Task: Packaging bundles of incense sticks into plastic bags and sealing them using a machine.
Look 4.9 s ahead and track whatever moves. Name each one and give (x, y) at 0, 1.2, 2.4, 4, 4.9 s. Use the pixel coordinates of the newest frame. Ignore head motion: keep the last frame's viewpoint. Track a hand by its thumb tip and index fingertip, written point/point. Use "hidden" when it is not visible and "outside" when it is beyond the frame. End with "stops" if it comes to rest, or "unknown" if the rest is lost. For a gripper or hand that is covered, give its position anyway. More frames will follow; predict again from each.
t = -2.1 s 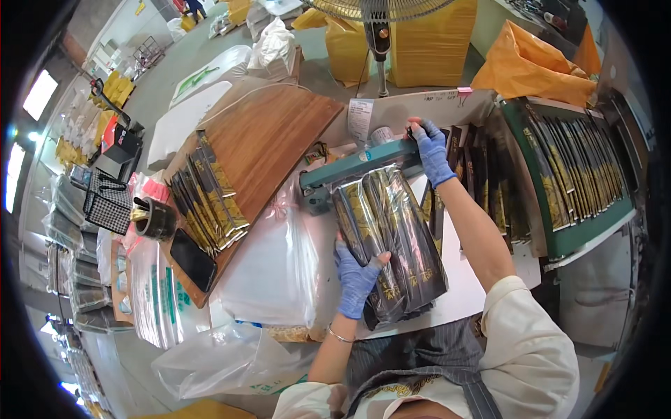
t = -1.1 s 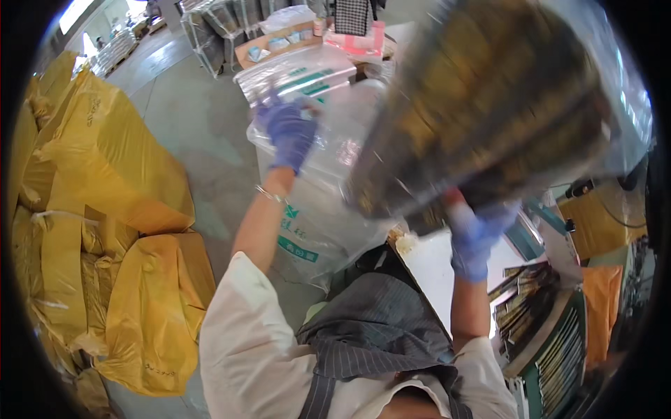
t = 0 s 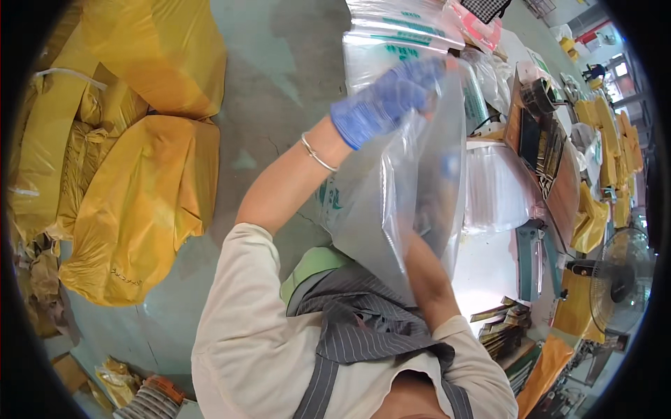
clear packs of black-and-gold incense sachets: (430, 209) hidden (421, 174) hidden hidden
large translucent plastic sack with green print: (398, 183) (390, 127) (419, 144) (387, 123) (384, 111)
bundle of black-and-gold incense sachets: (503, 330) (503, 330) (503, 330) (504, 333) (469, 308)
left hand: (438, 103)/(462, 66) (390, 22)/(405, 8) (570, 264)/(570, 263) (363, 209)/(368, 199) (492, 334)/(495, 330)
right hand: (387, 186)/(385, 179) (470, 235)/(475, 228) (552, 269)/(557, 260) (511, 307)/(528, 307) (504, 336)/(495, 329)

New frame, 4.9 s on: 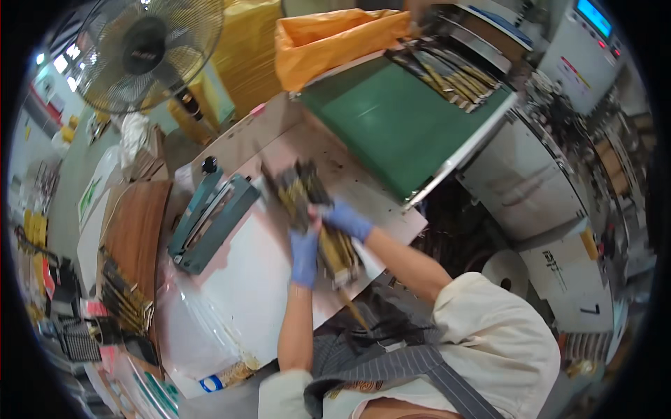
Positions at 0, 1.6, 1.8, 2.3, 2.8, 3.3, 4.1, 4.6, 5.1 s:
bundle of black-and-gold incense sachets: (317, 222) (266, 270) (268, 281) (345, 339) (342, 345) (342, 345) (337, 345) (352, 332) (338, 357)
clear plastic bag: hidden hidden hidden hidden (216, 321) (225, 321) (227, 309) (233, 311) (216, 325)
left hand: (320, 219)/(315, 208) (254, 324)/(210, 274) (279, 319)/(229, 273) (258, 337)/(261, 329) (241, 331)/(242, 330) (260, 361)/(256, 355) (244, 322)/(243, 324) (243, 346)/(220, 334) (275, 380)/(261, 368)
right hand: (312, 210)/(313, 210) (282, 335)/(232, 245) (267, 341)/(228, 287) (280, 326)/(279, 329) (264, 334)/(265, 334) (272, 328)/(275, 331) (259, 326)/(265, 328) (289, 308)/(290, 312) (255, 360)/(239, 336)

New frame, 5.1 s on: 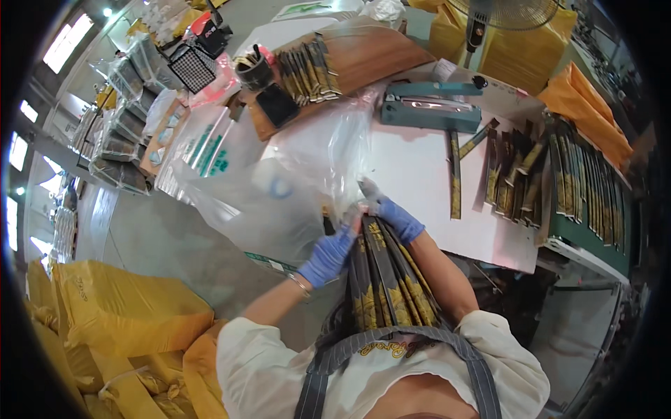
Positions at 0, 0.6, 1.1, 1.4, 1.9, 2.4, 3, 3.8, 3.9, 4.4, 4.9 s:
teal lever heat sealer: (430, 108) (430, 108) (430, 108) (430, 108) (411, 95) (426, 108) stops
bundle of black-and-gold incense sachets: (386, 278) (433, 270) (441, 166) (446, 170) (457, 164) (429, 163) (404, 162) stops
clear plastic bag: (344, 162) (436, 237) (441, 157) (446, 167) (455, 158) (429, 163) (404, 162) stops
bundle of black-and-gold incense sachets: (514, 176) (514, 176) (514, 176) (514, 176) (514, 176) (514, 176) (503, 183) (455, 245) (443, 257) (489, 192) (495, 187)
left hand: (344, 235)/(361, 213) (401, 271)/(431, 265) (392, 111)/(398, 110) (445, 194)/(445, 149) (447, 135)/(444, 134) (409, 151)/(406, 148) (474, 161)/(459, 140) (477, 243)/(467, 213) (466, 256)/(453, 223) (495, 216)/(498, 180) (495, 196)/(493, 129)
right hand: (365, 205)/(365, 182) (468, 290)/(456, 271) (476, 142)/(486, 127) (465, 166)/(472, 145) (461, 56)/(461, 55) (472, 92)/(470, 88) (572, 169)/(578, 164) (482, 238)/(484, 234) (465, 254)/(474, 249) (507, 211)/(512, 186) (506, 207)/(540, 150)

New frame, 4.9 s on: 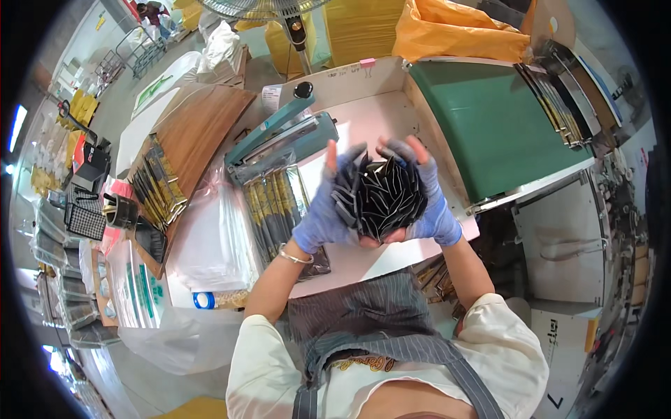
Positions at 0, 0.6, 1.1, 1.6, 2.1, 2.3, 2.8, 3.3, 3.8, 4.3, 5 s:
bundle of black-and-gold incense sachets: (383, 196) (352, 309) (335, 318) (331, 317) (327, 328) (338, 321) (364, 311) (326, 232) (355, 215) (322, 203) (305, 214)
clear plastic bag: hidden hidden (216, 251) (235, 262) (238, 252) (251, 255) (351, 290) (317, 232) (346, 204) (317, 200) (301, 212)
left hand: (370, 232)/(342, 144) (305, 279)/(332, 272) (218, 249)/(216, 252) (230, 284)/(230, 277) (271, 310)/(262, 291) (290, 300)/(282, 290) (321, 314)/(334, 300) (247, 185)/(249, 188) (357, 207)/(344, 188) (299, 175)/(297, 174) (282, 185)/(279, 179)
right hand: (387, 243)/(402, 145) (304, 256)/(293, 254) (278, 269)/(280, 272) (273, 268)/(274, 270) (263, 284)/(257, 278) (284, 266)/(280, 261) (391, 314)/(374, 299) (366, 190)/(371, 180) (305, 117)/(312, 111) (315, 100)/(313, 99) (338, 138)/(350, 127)

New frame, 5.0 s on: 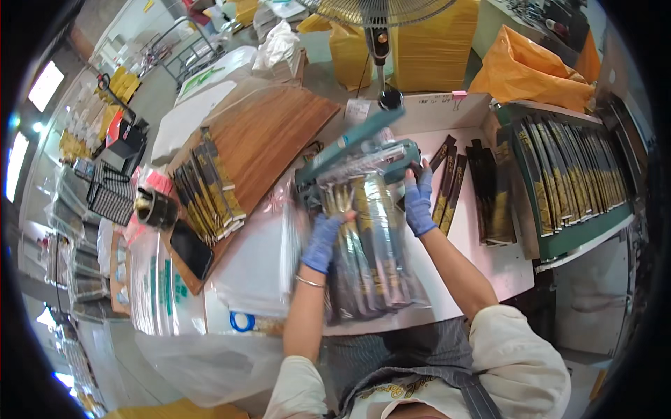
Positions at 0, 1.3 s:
large translucent plastic sack with green print: (210, 367) (245, 374)
bundle of black-and-gold incense sachets: (341, 283) (185, 386)
clear plastic bag: (341, 283) (182, 385)
bundle of black-and-gold incense sachets: (369, 246) (182, 376)
clear plastic bag: (369, 246) (174, 374)
left hand: (353, 214)/(348, 206) (175, 370)/(164, 354)
right hand: (413, 169)/(425, 159) (211, 387)/(179, 358)

